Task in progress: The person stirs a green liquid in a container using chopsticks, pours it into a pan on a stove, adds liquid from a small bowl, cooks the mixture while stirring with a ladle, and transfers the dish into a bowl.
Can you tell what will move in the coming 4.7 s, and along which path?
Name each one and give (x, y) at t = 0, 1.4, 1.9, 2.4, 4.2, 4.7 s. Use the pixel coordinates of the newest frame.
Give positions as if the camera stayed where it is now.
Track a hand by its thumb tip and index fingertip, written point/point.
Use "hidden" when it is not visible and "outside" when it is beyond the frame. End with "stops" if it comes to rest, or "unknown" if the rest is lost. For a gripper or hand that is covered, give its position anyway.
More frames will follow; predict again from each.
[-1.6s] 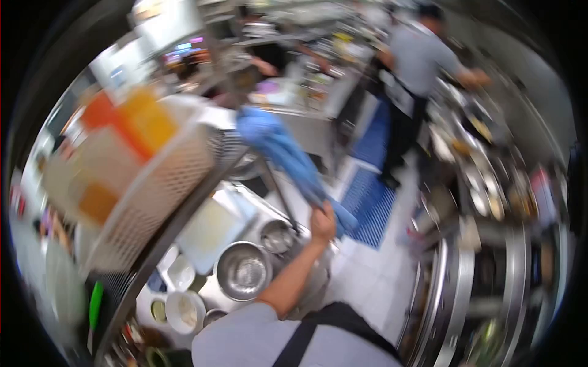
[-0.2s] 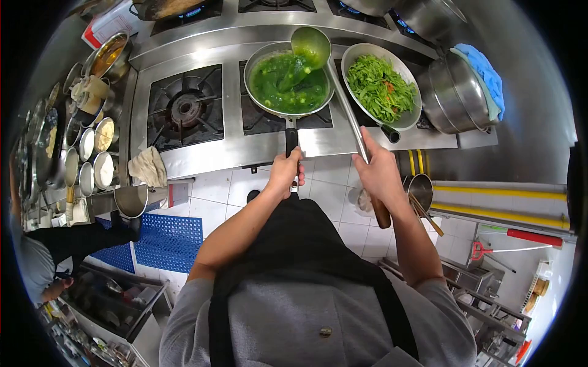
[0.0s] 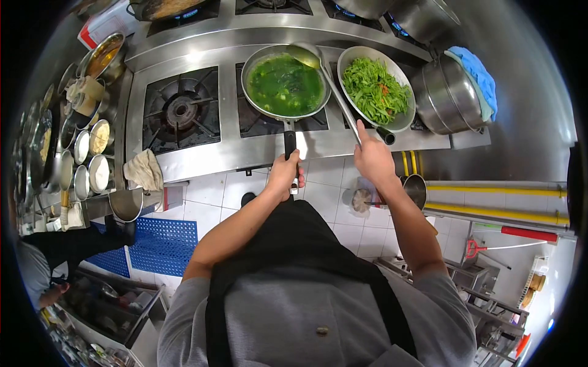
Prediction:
frying pan with black handle and green soup: (286, 83) hidden hidden (275, 109) (277, 103) (277, 93)
long steel ladle with wooden handle: (343, 108) hidden hidden (324, 134) (329, 130) (338, 138)

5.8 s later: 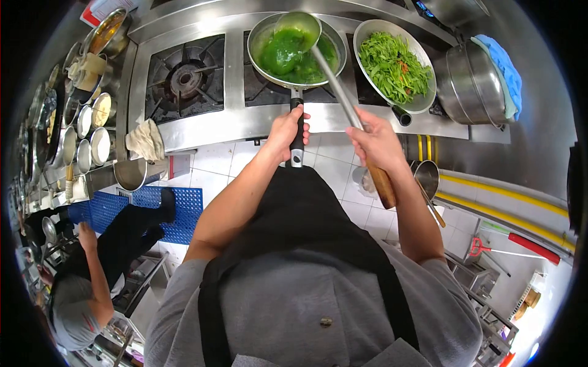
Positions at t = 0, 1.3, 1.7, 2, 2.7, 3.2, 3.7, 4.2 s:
long steel ladle with wooden handle: (342, 99) (357, 87) (321, 89) (329, 98) (337, 110) (361, 82) (341, 101) (333, 94)
left hand: (301, 104)/(308, 116) (300, 107)/(308, 119) (303, 102)/(310, 115) (300, 100)/(307, 113) (300, 102)/(308, 114) (294, 106)/(302, 118) (251, 232)/(251, 227) (347, 328)/(346, 322)
right hand: (348, 127)/(344, 106) (362, 122)/(370, 94) (329, 110)/(328, 95) (339, 128)/(335, 110) (348, 126)/(345, 113) (368, 127)/(372, 101) (343, 130)/(345, 121) (334, 123)/(337, 116)

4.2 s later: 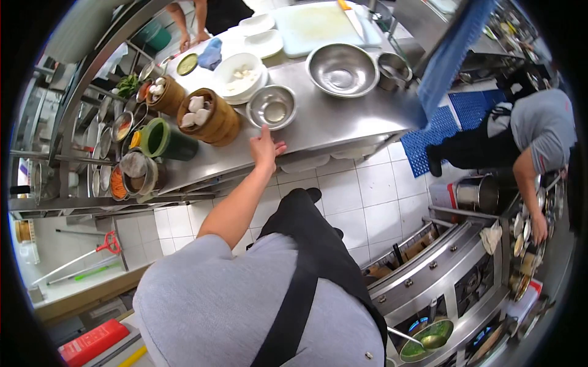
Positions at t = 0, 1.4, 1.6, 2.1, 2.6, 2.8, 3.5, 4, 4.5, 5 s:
long steel ladle with wooden handle: (401, 335) (420, 356) (419, 354) (419, 352) (410, 358) (406, 362) (405, 366) (408, 364) (408, 362) (410, 351)
small steel bowl: (272, 107) (465, 333) (464, 334) (466, 335) (451, 342) (442, 347) (456, 346) (454, 344) (452, 350) (461, 329)
left hand: (270, 125)/(271, 132) (472, 323)/(470, 318) (471, 325)/(470, 321) (472, 327)/(474, 320) (458, 334)/(460, 328) (450, 340)/(451, 334) (464, 341)/(465, 335) (461, 337)/(464, 330) (457, 340)/(459, 338) (465, 318)/(459, 318)
right hand: (386, 318)/(385, 322) (406, 339)/(403, 341) (409, 337)/(405, 338) (410, 336)/(405, 338) (401, 342)/(397, 342) (397, 345)/(392, 345) (397, 347)/(393, 348) (398, 345)/(394, 347) (396, 347)/(393, 351) (390, 341)/(401, 351)

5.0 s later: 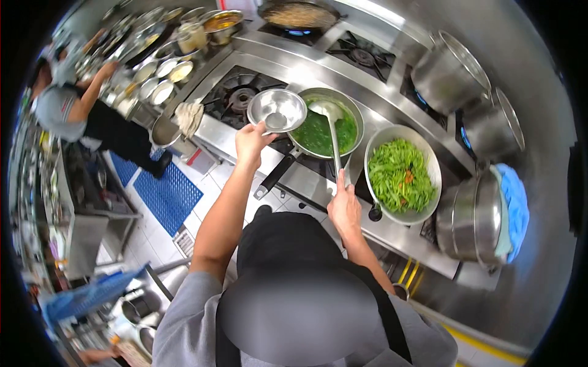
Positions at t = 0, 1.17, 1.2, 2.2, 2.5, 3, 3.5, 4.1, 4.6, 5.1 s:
long steel ladle with wooden handle: (337, 165) hidden hidden (336, 180) (336, 180) (336, 180) (326, 158) (309, 122) (314, 168) (336, 160)
small steel bowl: (277, 110) outside outside outside outside outside outside outside hidden hidden
left hand: (261, 120)/(266, 124) outside outside outside outside (204, 258)/(206, 254) (165, 176)/(177, 180) (175, 186)/(193, 195) (221, 195)/(228, 190) (276, 158)/(282, 167)
right hand: (338, 197)/(346, 168) (205, 357)/(181, 350) (205, 360)/(181, 353) (221, 337)/(204, 324) (224, 316)/(211, 301) (292, 223)/(289, 204) (315, 183)/(333, 162) (312, 147)/(325, 140) (297, 166)/(312, 151) (333, 187)/(342, 162)

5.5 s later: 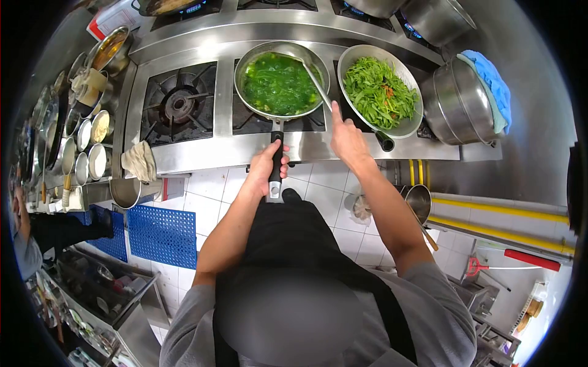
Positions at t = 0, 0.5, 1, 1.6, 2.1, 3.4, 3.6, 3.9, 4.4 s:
long steel ladle with wooden handle: (327, 101) (316, 127) (333, 119) (331, 114) (331, 106) (333, 132) (321, 138) (334, 119) (326, 112)
left hand: (278, 137)/(286, 146) (284, 135)/(290, 146) (298, 135)/(304, 146) (284, 136)/(293, 148) (272, 136)/(281, 152) (283, 139)/(290, 152) stops
right hand: (336, 128)/(337, 102) (314, 143)/(318, 126) (331, 143)/(338, 121) (329, 140)/(335, 115) (334, 122)/(331, 98) (336, 147)/(338, 127) (327, 142)/(321, 140) (334, 139)/(333, 120) (331, 125)/(335, 103)

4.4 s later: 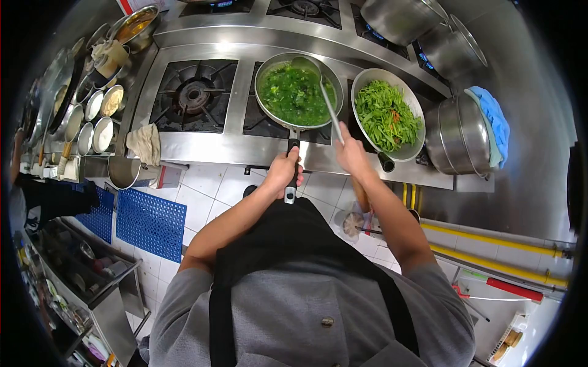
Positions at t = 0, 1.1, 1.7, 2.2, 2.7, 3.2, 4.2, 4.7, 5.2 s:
frying pan with black handle and green soup: (299, 91) (299, 91) (296, 92) (298, 92) (300, 91) (300, 91) (301, 103) (339, 210) (368, 341)
long steel ladle with wooden handle: (336, 127) (331, 160) (340, 122) (345, 117) (377, 100) (332, 134) (303, 171) (326, 274) (321, 358)
left hand: (296, 144)/(299, 157) (310, 145)/(314, 159) (289, 145)/(296, 159) (284, 146)/(292, 160) (269, 158)/(287, 169) (280, 177)/(291, 185) (271, 166)/(262, 169) (262, 241)/(259, 235) (318, 340)/(316, 335)
right hand: (339, 140)/(346, 120) (334, 162)/(335, 161) (349, 139)/(347, 113) (387, 133)/(361, 114) (409, 122)/(389, 99) (335, 133)/(330, 130) (307, 179)/(304, 179) (296, 298)/(315, 288) (299, 359)/(312, 363)

